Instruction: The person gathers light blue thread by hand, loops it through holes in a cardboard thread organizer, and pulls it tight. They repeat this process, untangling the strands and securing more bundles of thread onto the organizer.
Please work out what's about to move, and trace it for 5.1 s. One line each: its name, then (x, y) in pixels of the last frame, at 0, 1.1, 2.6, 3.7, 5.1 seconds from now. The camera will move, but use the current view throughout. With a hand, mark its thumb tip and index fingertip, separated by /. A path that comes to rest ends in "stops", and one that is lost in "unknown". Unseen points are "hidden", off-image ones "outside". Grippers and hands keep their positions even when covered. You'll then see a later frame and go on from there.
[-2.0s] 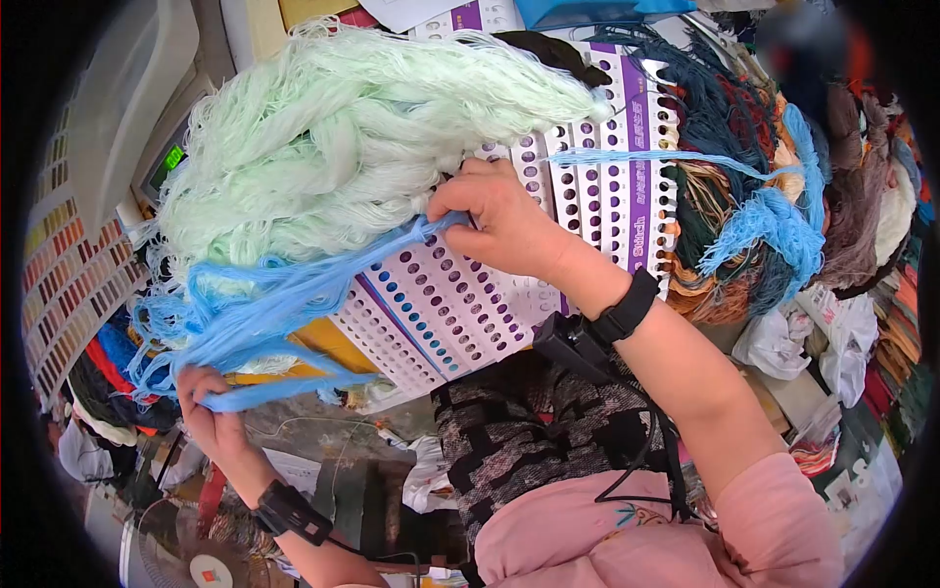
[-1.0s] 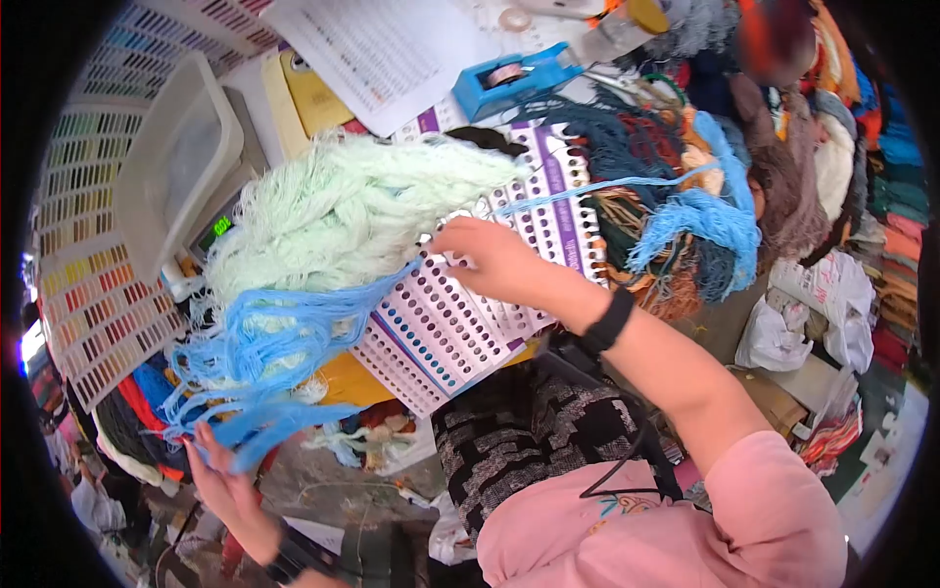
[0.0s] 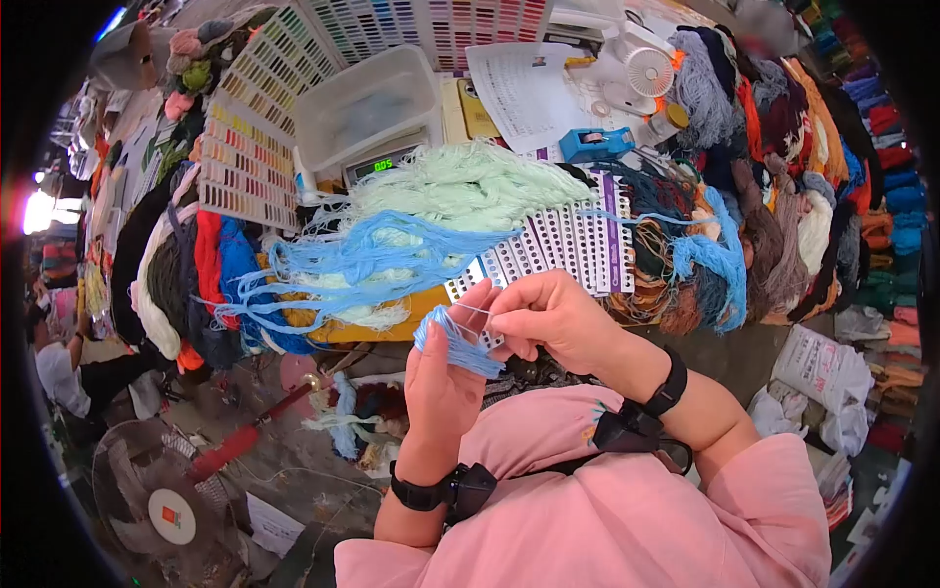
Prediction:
light blue thread hank: (455, 344) (433, 382) (422, 385) (417, 391) (424, 397)
left hand: (435, 321)/(478, 288) (407, 369)/(448, 324) (378, 371)/(436, 330) (400, 373)/(415, 349) (383, 391)/(428, 351)
right hand: (495, 323)/(489, 326) (462, 369)/(461, 376) (455, 352)/(449, 361) (450, 384)/(434, 372) (457, 364)/(451, 370)

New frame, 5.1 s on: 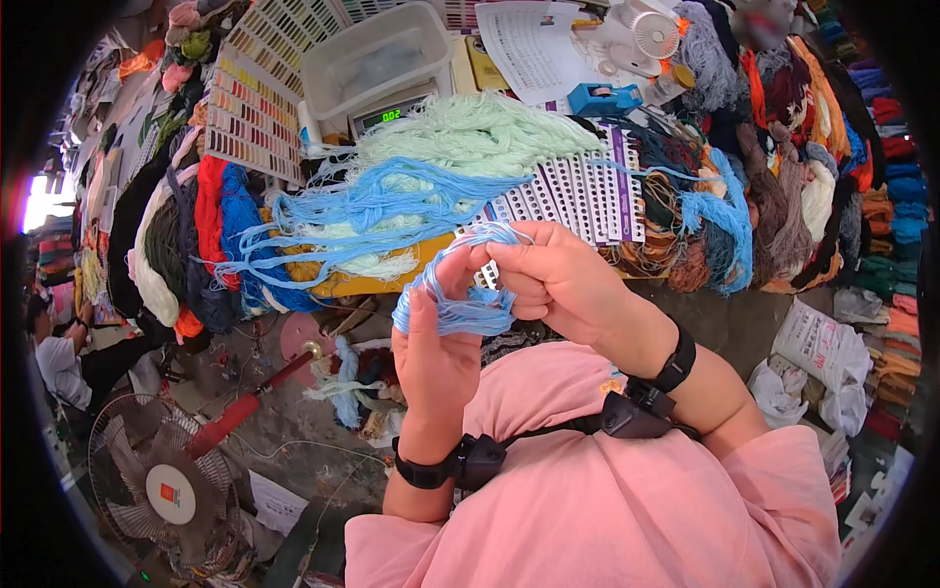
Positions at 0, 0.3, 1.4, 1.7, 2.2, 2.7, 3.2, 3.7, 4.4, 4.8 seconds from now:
light blue thread hank: (455, 298) (466, 297) (458, 272) (496, 257) (373, 369) (467, 178) (488, 176) (488, 165) (499, 168) (482, 180)
small bundle of light blue strands: hidden hidden hidden (569, 256) (662, 241) (627, 136) (606, 148) (601, 150) (591, 151) (565, 182)
left hand: (408, 295)/(457, 253) (439, 299)/(460, 243) (429, 275)/(441, 269) (458, 238)/(466, 257) (262, 394)/(260, 403) (524, 175)/(523, 179) (546, 176)/(547, 175) (524, 167)/(523, 167) (544, 169)/(548, 172) (479, 171)/(482, 176)
right hand: (494, 256)/(487, 264) (471, 292)/(465, 294) (514, 258)/(502, 259) (590, 256)/(576, 254) (766, 146)/(768, 151) (573, 160)/(573, 157) (558, 186)/(556, 166) (563, 179)/(559, 161) (564, 168)/(558, 161) (555, 171)/(553, 168)

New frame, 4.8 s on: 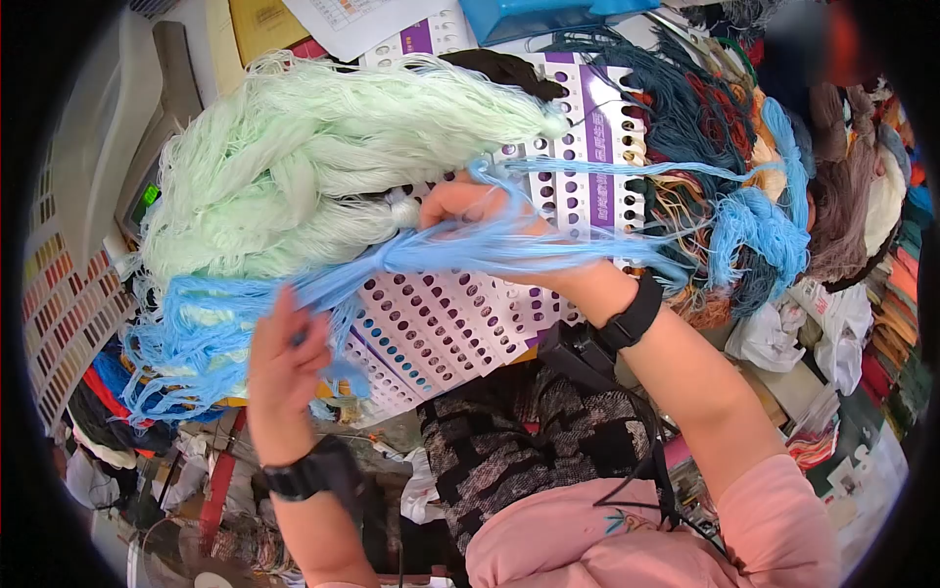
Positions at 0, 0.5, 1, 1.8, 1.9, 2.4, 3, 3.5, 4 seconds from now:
light blue thread hank: (286, 316) (286, 314) (231, 384) outside outside outside hidden hidden hidden
small bundle of light blue strands: (470, 253) (363, 261) (313, 291) hidden hidden hidden hidden hidden hidden
left hand: (276, 295)/(285, 305) (331, 289)/(329, 267) (171, 389)/(179, 381) outside outside unknown
right hand: (440, 236)/(433, 228) (434, 232)/(419, 222) (439, 236)/(413, 199) (841, 258)/(836, 255) (807, 298)/(802, 289) outside unknown

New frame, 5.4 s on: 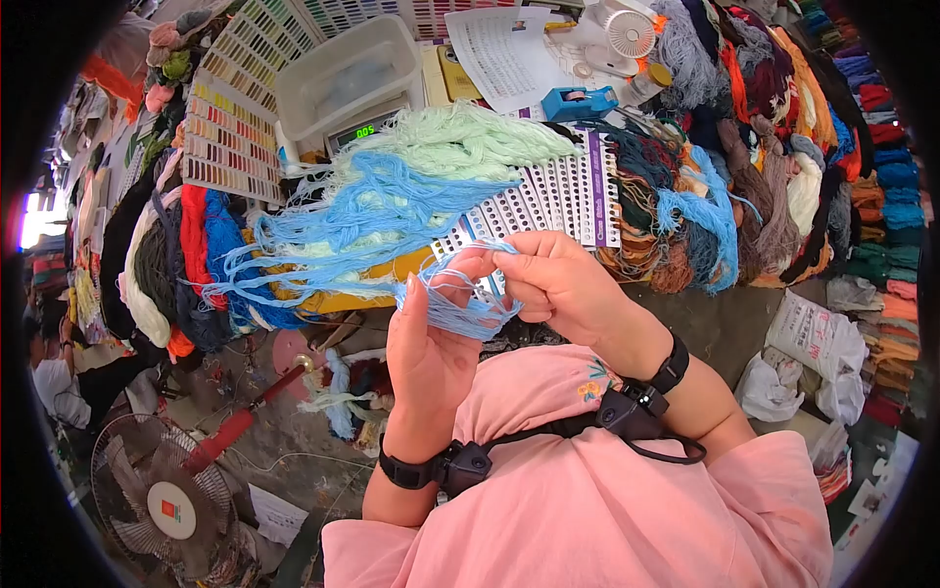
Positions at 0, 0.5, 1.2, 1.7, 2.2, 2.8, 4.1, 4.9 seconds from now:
light blue thread hank: (463, 301) (452, 307) (450, 305) (447, 307) (442, 307) (436, 302) (426, 291) (455, 250)
left hand: (410, 279)/(466, 262) (401, 287)/(466, 265) (417, 284)/(461, 247) (410, 295)/(445, 259) (401, 296)/(440, 265) (387, 289)/(437, 249) (425, 293)/(428, 254) (467, 240)/(466, 271)
right hand: (499, 275)/(484, 276) (488, 276)/(485, 280) (474, 267)/(488, 287) (484, 282)/(479, 284) (479, 273)/(476, 282) (463, 284)/(462, 288) (457, 282)/(456, 282) (516, 280)/(509, 288)

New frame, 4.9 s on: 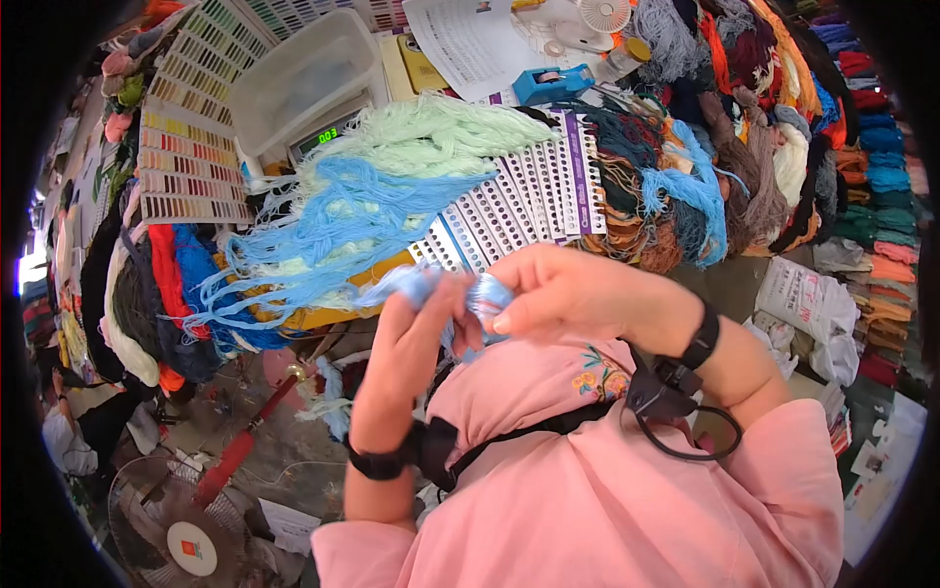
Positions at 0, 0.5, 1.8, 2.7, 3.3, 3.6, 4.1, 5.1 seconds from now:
light blue thread hank: (433, 291) (356, 332) (427, 173) (449, 170) (460, 161) (468, 158) (382, 202) (413, 182)
white and purple thread organizer card: (517, 209) (517, 209) (517, 209) (535, 196) (535, 197) (537, 195) (524, 200) (524, 200)
small bundle of light blue strands: (489, 298) (587, 175) (597, 102) (573, 121) (571, 127) (551, 133) (456, 176) (459, 155)
left hand: (445, 278)/(448, 312) (277, 411)/(274, 413) (482, 174)/(482, 178) (506, 162)/(505, 163) (510, 161)/(515, 159) (508, 157)/(514, 164) (339, 184)/(347, 189) (406, 174)/(416, 173)
right hand: (504, 320)/(497, 327) (717, 111)/(720, 119) (562, 144)/(560, 140) (528, 169)/(523, 151) (529, 163)/(523, 149) (527, 160)/(519, 155) (523, 168)/(516, 164) (523, 165)/(519, 151)

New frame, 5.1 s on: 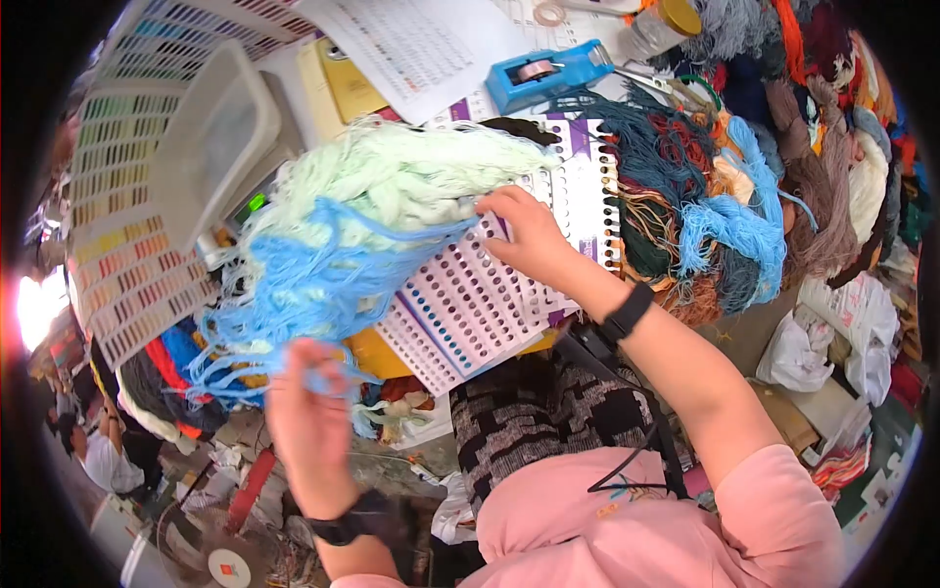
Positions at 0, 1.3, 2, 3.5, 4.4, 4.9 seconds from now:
light blue thread hank: (301, 360) outside outside outside outside outside
left hand: (288, 356)/(307, 335) outside/(318, 578) outside/(287, 580) outside/(284, 581) outside/(289, 572) outside
right hand: (490, 240)/(483, 218) outside outside outside outside outside

